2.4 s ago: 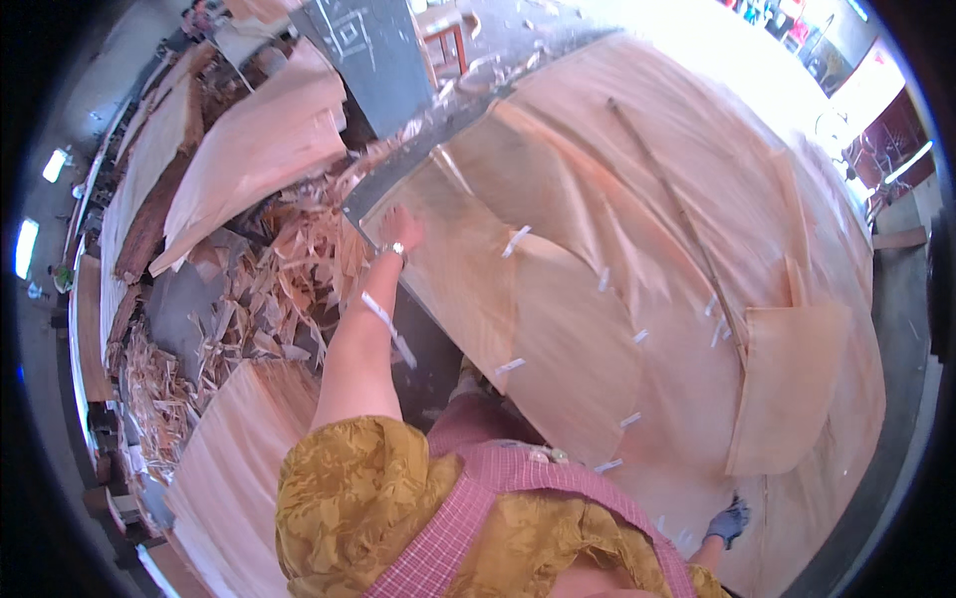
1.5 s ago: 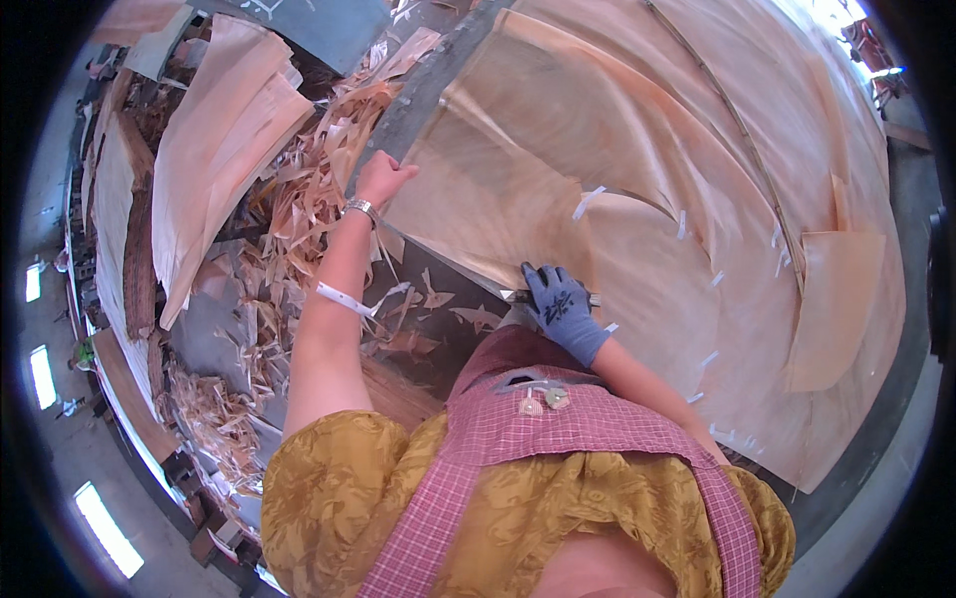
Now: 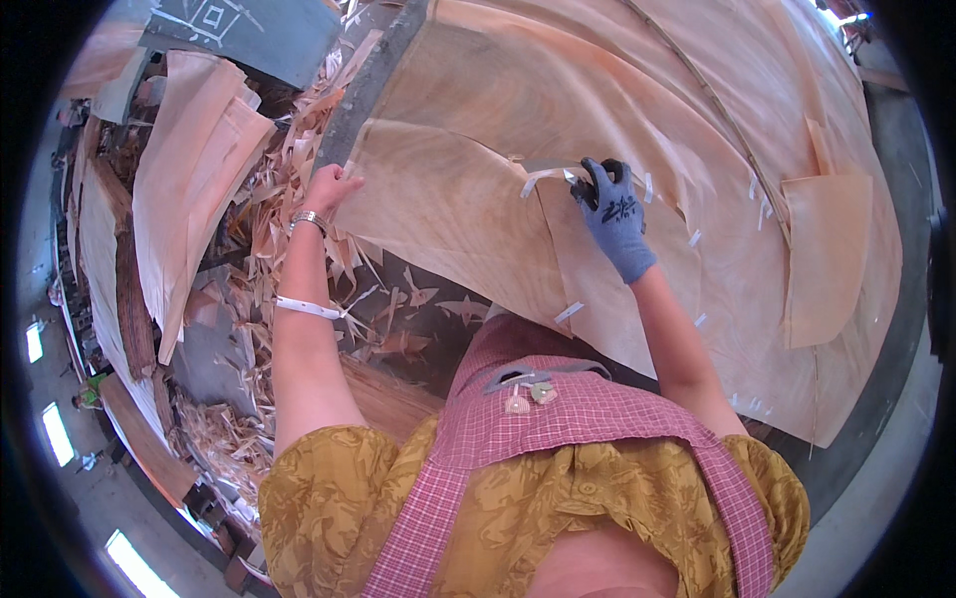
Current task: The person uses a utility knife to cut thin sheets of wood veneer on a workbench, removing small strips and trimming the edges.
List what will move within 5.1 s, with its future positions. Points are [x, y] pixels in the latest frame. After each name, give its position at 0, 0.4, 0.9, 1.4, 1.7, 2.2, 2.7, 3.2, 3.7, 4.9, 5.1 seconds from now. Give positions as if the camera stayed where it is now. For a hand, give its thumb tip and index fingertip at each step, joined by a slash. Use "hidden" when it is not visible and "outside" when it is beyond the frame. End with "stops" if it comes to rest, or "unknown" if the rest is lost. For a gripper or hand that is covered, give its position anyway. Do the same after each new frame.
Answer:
utility knife: [577, 179] [585, 162] [591, 154] [576, 156] [589, 165] [537, 301] [547, 292] [579, 170] [565, 150] [556, 125] [557, 121]
left hand: [358, 180]/[347, 183] [358, 171]/[356, 170] [348, 179]/[347, 175] [457, 193]/[448, 159] [494, 219]/[464, 183] [429, 251]/[430, 269] [472, 240]/[473, 242] [466, 250]/[463, 249] [476, 256]/[476, 252] [487, 247]/[487, 246] [482, 249]/[483, 252]
right hand: [580, 188]/[589, 168] [589, 174]/[594, 167] [587, 165]/[593, 160] [577, 167]/[589, 162] [581, 170]/[595, 156] [542, 303]/[542, 280] [548, 294]/[552, 278] [580, 175]/[591, 155] [562, 161]/[577, 148] [535, 142]/[556, 140] [531, 140]/[557, 137]

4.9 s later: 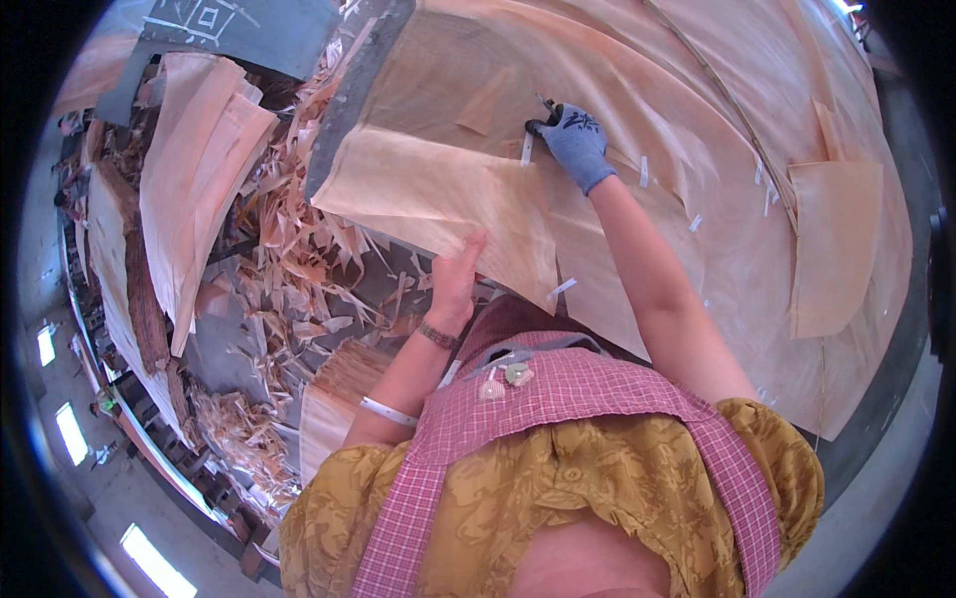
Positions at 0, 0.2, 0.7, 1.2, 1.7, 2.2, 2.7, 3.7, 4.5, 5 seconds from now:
utility knife: [551, 109] [551, 105] [546, 123] [533, 140] [555, 249] [545, 276] [611, 340] [659, 342] [651, 353] [629, 336]
taped wood veneer sheet: [445, 199] [442, 201] [449, 211] [453, 208] [454, 220] [458, 214] [471, 220] [513, 222] [497, 217] [470, 209]
left hand: [480, 234]/[482, 232] [477, 236]/[478, 239] [475, 244]/[475, 244] [478, 250]/[478, 253] [517, 287]/[516, 291] [501, 272]/[506, 282] [497, 271]/[496, 279] [433, 179]/[439, 179] [430, 209]/[429, 212] [383, 112]/[358, 103]
right hand: [529, 127]/[552, 124] [525, 125]/[553, 121] [527, 142]/[556, 125] [520, 159]/[551, 133] [564, 248]/[571, 225] [559, 275]/[554, 240] [610, 342]/[619, 310] [667, 349]/[678, 331] [654, 358]/[665, 341] [627, 338]/[636, 318]

